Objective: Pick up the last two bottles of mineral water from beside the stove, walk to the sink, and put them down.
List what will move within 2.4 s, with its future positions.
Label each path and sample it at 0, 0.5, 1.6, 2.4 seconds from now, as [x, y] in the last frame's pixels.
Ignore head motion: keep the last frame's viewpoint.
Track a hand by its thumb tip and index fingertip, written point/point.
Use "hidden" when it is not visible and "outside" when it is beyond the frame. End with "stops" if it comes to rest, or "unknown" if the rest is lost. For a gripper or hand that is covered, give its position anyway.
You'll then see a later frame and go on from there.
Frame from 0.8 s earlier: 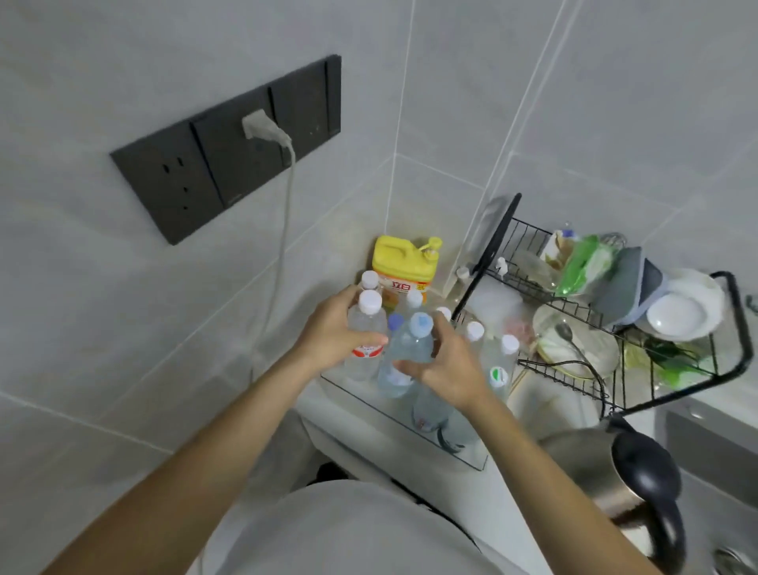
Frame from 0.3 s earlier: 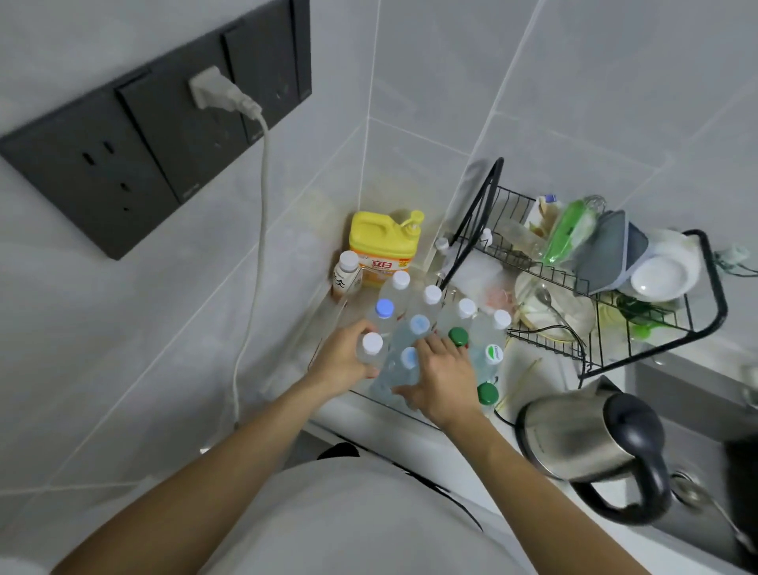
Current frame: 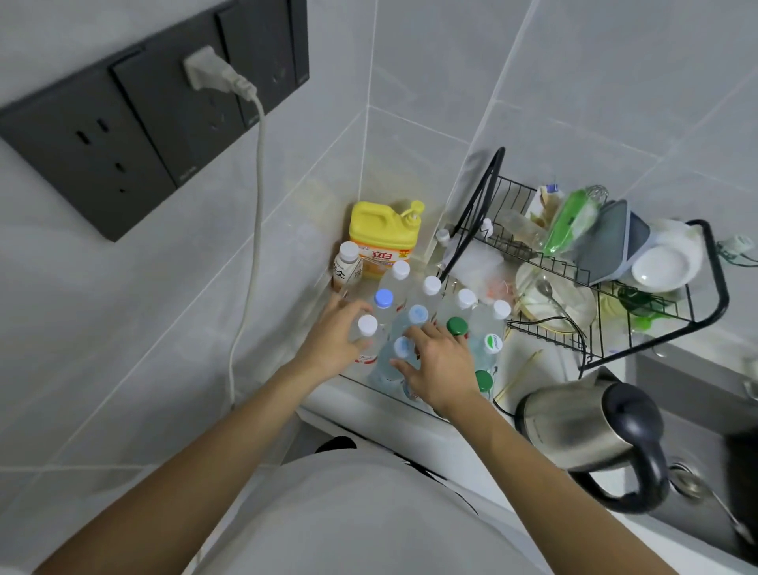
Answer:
right hand: [392, 360]/[408, 343] [401, 358]/[406, 337] [399, 353]/[407, 329] [404, 351]/[410, 327]

